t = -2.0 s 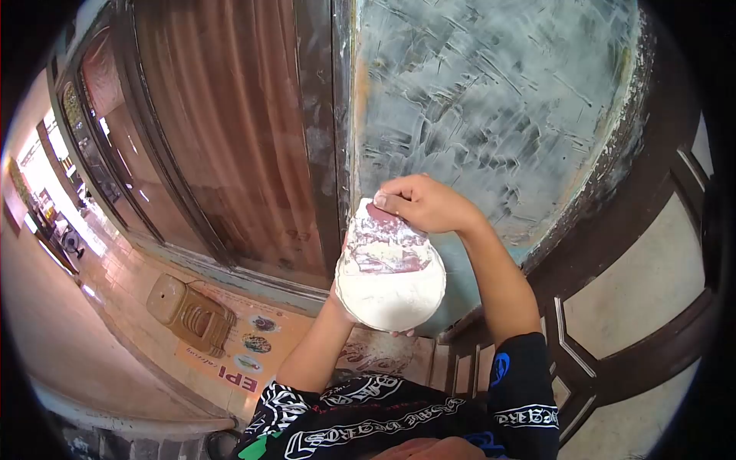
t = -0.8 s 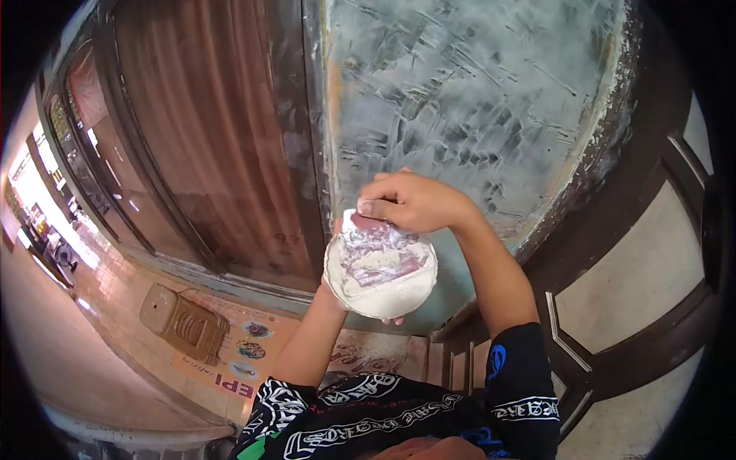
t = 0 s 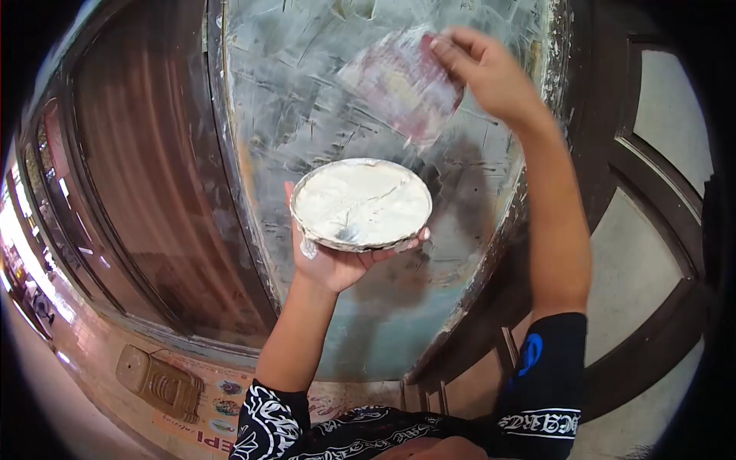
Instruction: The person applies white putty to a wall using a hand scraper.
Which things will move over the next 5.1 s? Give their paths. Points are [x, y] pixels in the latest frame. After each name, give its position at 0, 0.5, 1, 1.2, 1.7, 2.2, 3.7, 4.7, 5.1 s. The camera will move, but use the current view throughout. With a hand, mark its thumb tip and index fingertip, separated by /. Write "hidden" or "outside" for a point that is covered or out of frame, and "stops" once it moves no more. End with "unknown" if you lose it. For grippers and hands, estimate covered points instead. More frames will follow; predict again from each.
round container of white putty: [361, 205] [360, 168] [356, 173] [358, 168] [341, 168] [332, 168] [313, 165] [307, 189] [309, 185]
red putty-smeared hand scraper: [403, 86] outside outside outside outside outside outside [511, 2] [493, 25]
left hand: [288, 183]/[376, 167] [279, 151]/[361, 128] [272, 157]/[354, 130] [271, 156]/[353, 125] [258, 161]/[331, 121] [245, 163]/[323, 128] [229, 160]/[298, 118] [224, 181]/[289, 148] [229, 177]/[296, 144]
right hand: [435, 45]/[431, 53] outside outside outside outside outside outside outside outside

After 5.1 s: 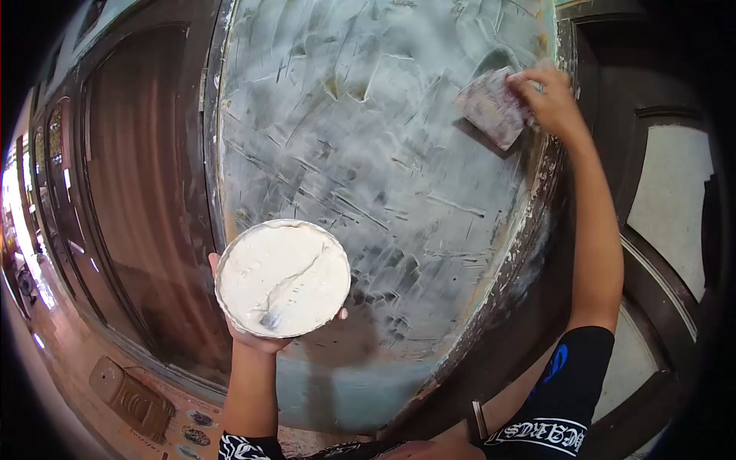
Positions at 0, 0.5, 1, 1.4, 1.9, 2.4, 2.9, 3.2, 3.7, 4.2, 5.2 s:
round container of white putty: [283, 278] [284, 303] [266, 330] [258, 338] [253, 338] [246, 342] [250, 343] [247, 341] [251, 343] [260, 345] [257, 336]
red putty-smeared hand scraper: [493, 107] [462, 184] [489, 166] [418, 261] [466, 236] [521, 173] [473, 237] [506, 194] [528, 135] [493, 141] [519, 104]
left hand: [209, 261]/[276, 233] [219, 280]/[289, 258] [204, 312]/[265, 288] [194, 320]/[253, 297] [191, 321]/[250, 300] [187, 322]/[245, 302] [190, 340]/[236, 305] [188, 330]/[236, 303] [191, 335]/[242, 308] [202, 338]/[252, 309] [202, 328]/[252, 301]
right hand: [516, 79]/[519, 75] [484, 164]/[485, 156] [506, 159]/[510, 153] [440, 239]/[444, 233] [488, 217]/[491, 211] [542, 165]/[543, 162] [496, 223]/[498, 215] [530, 185]/[530, 180] [549, 118]/[551, 112] [513, 116]/[518, 111] [542, 92]/[546, 86]

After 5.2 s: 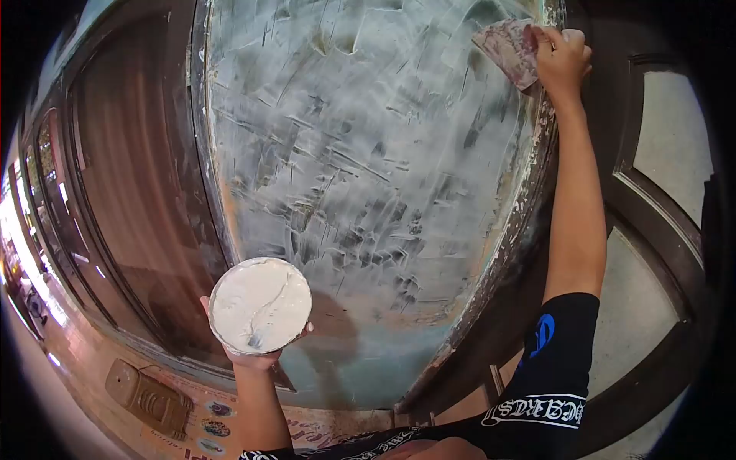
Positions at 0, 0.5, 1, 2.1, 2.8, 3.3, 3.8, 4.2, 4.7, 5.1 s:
round container of white putty: [260, 306] [252, 312] [250, 313] [257, 376] [254, 396] [235, 388] [236, 379] [241, 379] [295, 398] [320, 404]
red putty-smeared hand scraper: [509, 51] [483, 121] [469, 126] [297, 358] [271, 343] [275, 370] [297, 342] [313, 348] [318, 375] [326, 382]
left hand: [201, 303]/[252, 269] [195, 308]/[244, 276] [191, 310]/[242, 277] [209, 364]/[245, 347] [209, 382]/[239, 369] [195, 378]/[224, 363] [194, 373]/[225, 356] [198, 376]/[227, 355] [247, 393]/[283, 369] [268, 397]/[306, 372]
right hand: [532, 37]/[535, 32] [501, 96]/[501, 90] [492, 97]/[492, 92] [305, 336]/[298, 340] [282, 332]/[274, 327] [281, 353]/[275, 347] [308, 337]/[302, 329] [327, 337]/[323, 325] [308, 341]/[317, 345] [321, 360]/[325, 360]

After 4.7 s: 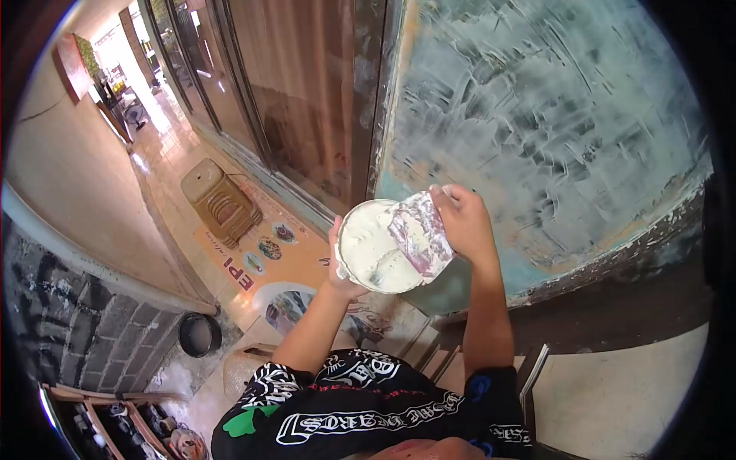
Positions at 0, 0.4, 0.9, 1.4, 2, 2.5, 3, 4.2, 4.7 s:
round container of white putty: [381, 246] [402, 266] [414, 269] [417, 265] [413, 262] [415, 263] [423, 266] [433, 251] [427, 207]
red putty-smeared hand scraper: [421, 235] [426, 246] [421, 243] [412, 234] [408, 232] [411, 239] [422, 250] [442, 211] [440, 158]
left hand: [334, 216]/[387, 209] [355, 230]/[410, 225] [372, 220]/[429, 220] [371, 211]/[437, 213] [365, 211]/[434, 214] [364, 210]/[434, 216] [380, 212]/[445, 223] [382, 199]/[459, 212] [368, 166]/[440, 158]
right hand: [435, 192]/[438, 203] [438, 218]/[440, 222] [428, 226]/[428, 215] [417, 211]/[414, 199] [409, 211]/[405, 200] [417, 213]/[412, 202] [423, 227]/[418, 213] [457, 193]/[450, 178] [465, 146]/[463, 131]

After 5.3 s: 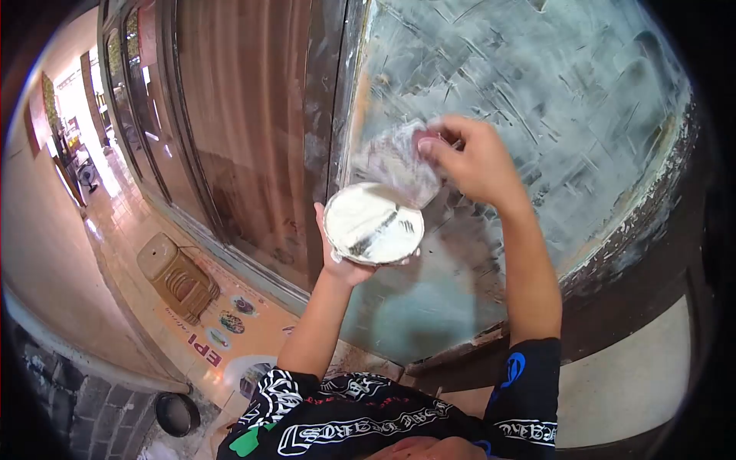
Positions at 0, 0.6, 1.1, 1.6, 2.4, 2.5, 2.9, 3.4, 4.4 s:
round container of white putty: [374, 224] [372, 253] [353, 266] [342, 268] [330, 273] [328, 273] [328, 275] [321, 277] [332, 273]
red putty-smeared hand scraper: [399, 161] [451, 190] [450, 173] [438, 191] [431, 208] [483, 163] [423, 210] [424, 206] [442, 204]
left hand: [313, 204]/[379, 190] [324, 228]/[386, 226] [304, 243]/[366, 237] [292, 248]/[352, 241] [279, 254]/[339, 245] [278, 253]/[338, 246] [276, 253]/[336, 247] [273, 257]/[329, 250] [281, 251]/[342, 247]
right hand: [426, 144]/[429, 138] [470, 188]/[477, 181] [473, 166]/[476, 159] [460, 182]/[467, 175] [458, 200]/[463, 194] [496, 167]/[501, 164] [445, 204]/[450, 196] [446, 200]/[453, 195] [466, 199]/[473, 190]

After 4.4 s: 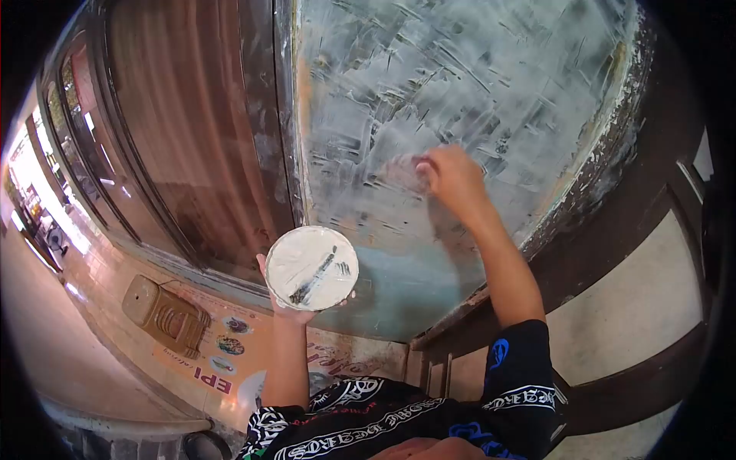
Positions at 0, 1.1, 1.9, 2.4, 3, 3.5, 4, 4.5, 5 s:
round container of white putty: [312, 268] [306, 270] [313, 272] [325, 276] [319, 279] [307, 279] [307, 276] [308, 276] [304, 282]
red putty-smeared hand scraper: [406, 171] [456, 116] [414, 204] [434, 202] [402, 217] [384, 216] [374, 211] [383, 198] [381, 179]
left hand: [256, 258]/[315, 239] [252, 261]/[308, 241] [261, 263]/[316, 244] [272, 266]/[327, 248] [266, 274]/[316, 252] [254, 277]/[305, 252] [254, 275]/[301, 248] [255, 275]/[302, 249] [251, 281]/[298, 253]
right hand: [428, 161]/[434, 151] [475, 117]/[480, 113] [437, 192]/[443, 183] [455, 198]/[461, 192] [420, 210]/[426, 204] [401, 207]/[407, 203] [388, 209]/[392, 202] [400, 196]/[405, 189] [400, 179]/[405, 173]

